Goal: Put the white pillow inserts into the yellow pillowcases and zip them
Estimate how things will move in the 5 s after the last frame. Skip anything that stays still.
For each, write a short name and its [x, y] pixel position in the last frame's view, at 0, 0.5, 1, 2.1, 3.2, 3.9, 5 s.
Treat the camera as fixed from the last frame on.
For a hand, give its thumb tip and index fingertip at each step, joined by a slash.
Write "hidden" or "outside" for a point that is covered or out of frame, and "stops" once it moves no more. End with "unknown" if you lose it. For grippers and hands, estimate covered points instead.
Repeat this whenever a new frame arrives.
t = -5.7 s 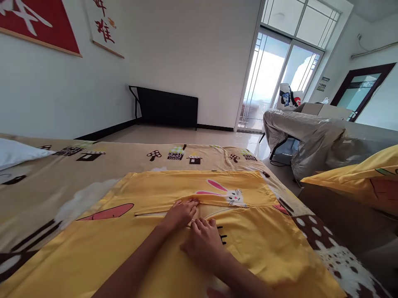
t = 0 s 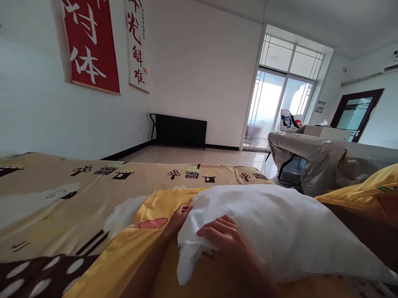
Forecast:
white pillow insert: [277, 232] [268, 228] [268, 232] [276, 235] [277, 233] [276, 235] [267, 216]
left hand: [194, 203]/[192, 207] [189, 204]/[191, 205] [193, 210]/[191, 211] [199, 210]/[199, 205] [217, 213]/[210, 226] [218, 211]/[214, 219] [189, 198]/[183, 203]
right hand: [212, 243]/[195, 237] [191, 263]/[195, 275] [200, 285]/[203, 296] [225, 221]/[220, 227] [226, 211]/[223, 218] [220, 213]/[217, 220] [238, 209]/[233, 218]

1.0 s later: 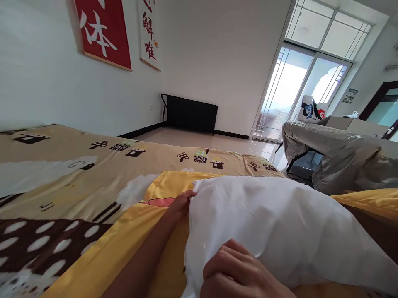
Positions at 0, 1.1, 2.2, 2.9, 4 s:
white pillow insert: [283, 232] [295, 238] [298, 238] [296, 239] [282, 212]
left hand: [200, 195]/[197, 195] [206, 197]/[206, 192] [226, 204]/[218, 218] [227, 202]/[223, 210] [195, 183]/[189, 187]
right hand: [207, 293]/outside [235, 214]/[229, 220] [236, 204]/[232, 210] [229, 204]/[225, 211] [249, 202]/[243, 210]

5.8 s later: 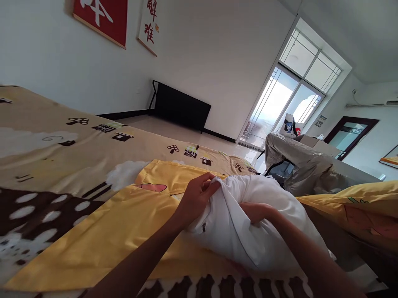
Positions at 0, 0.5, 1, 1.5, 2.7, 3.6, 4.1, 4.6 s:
white pillow insert: [264, 222] [260, 220] [252, 219] [249, 214] [243, 217] [249, 214] [248, 218] [248, 222]
left hand: [222, 183]/[216, 189] [219, 186]/[220, 188] [202, 190]/[199, 186] [194, 192]/[190, 192] [179, 195]/[183, 192] [204, 182]/[201, 190] [200, 183]/[197, 183] [217, 191]/[215, 190]

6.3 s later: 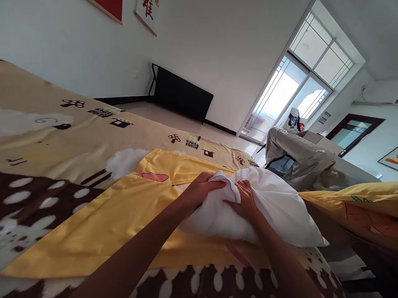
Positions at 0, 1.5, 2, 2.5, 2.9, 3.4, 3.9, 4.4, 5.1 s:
white pillow insert: [258, 207] [262, 197] [262, 198] [261, 198] [261, 197] [260, 197] [263, 199] [268, 199] [260, 196]
yellow rabbit-print pillowcase: [140, 217] [181, 224] [176, 231] [175, 229] [176, 229] [177, 228] [180, 225] [191, 226] [189, 223]
left hand: [227, 182]/[224, 185] [184, 186]/[186, 193] [181, 190]/[185, 187] [181, 187]/[185, 171] [176, 188]/[186, 180] [176, 185]/[183, 181] [188, 178]/[193, 166] [205, 181]/[209, 181] [201, 168]/[199, 174]
right hand: [224, 198]/[226, 189] [226, 178]/[225, 182] [227, 178]/[225, 182] [226, 179]/[220, 171] [226, 179]/[219, 172] [226, 181]/[218, 172] [221, 189]/[209, 182] [214, 183]/[210, 184] [209, 186]/[209, 175]

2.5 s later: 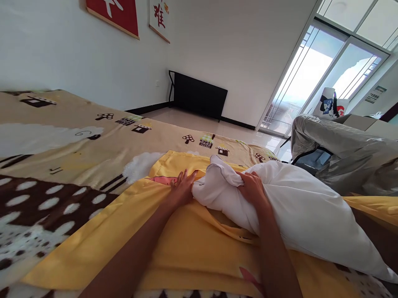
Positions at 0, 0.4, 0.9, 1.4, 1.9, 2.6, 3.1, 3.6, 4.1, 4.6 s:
white pillow insert: [286, 207] [285, 206] [284, 207] [286, 211] [297, 210] [283, 211] [272, 214] [264, 236] [277, 227] [285, 222]
yellow rabbit-print pillowcase: [187, 236] [187, 237] [187, 237] [187, 237] [193, 243] [193, 239] [191, 239] [179, 237] [176, 230] [201, 216]
left hand: [192, 190]/[196, 172] [186, 191]/[197, 182] [185, 189]/[193, 183] [195, 182]/[201, 167] [211, 187]/[217, 187] [204, 173]/[204, 179] [197, 172]/[197, 180] [195, 189]/[198, 179] [211, 185]/[218, 183] [221, 193]/[222, 184]
right hand: [239, 182]/[232, 173] [239, 182]/[231, 173] [239, 184]/[229, 174] [233, 195]/[219, 186] [225, 187]/[222, 187] [218, 192]/[219, 178] [209, 186]/[217, 173] [210, 180]/[212, 183] unknown

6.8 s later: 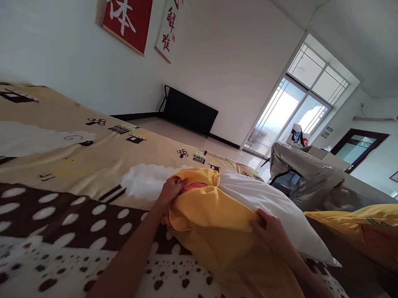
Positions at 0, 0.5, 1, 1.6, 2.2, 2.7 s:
white pillow insert: [277, 209] [277, 209] [277, 209] [289, 214] [296, 216] [290, 215]
yellow rabbit-print pillowcase: [218, 228] [195, 229] [198, 224] [211, 213] [231, 205] [227, 217]
left hand: [189, 181]/[186, 183] [201, 186]/[197, 185] [186, 198]/[177, 204] [167, 163]/[166, 165] [215, 197]/[215, 199] [223, 186]/[215, 178]
right hand: [252, 225]/[255, 231] [207, 236]/[206, 214] [202, 241]/[197, 221] [217, 194]/[215, 191] [243, 186]/[242, 184] [228, 195]/[225, 195]

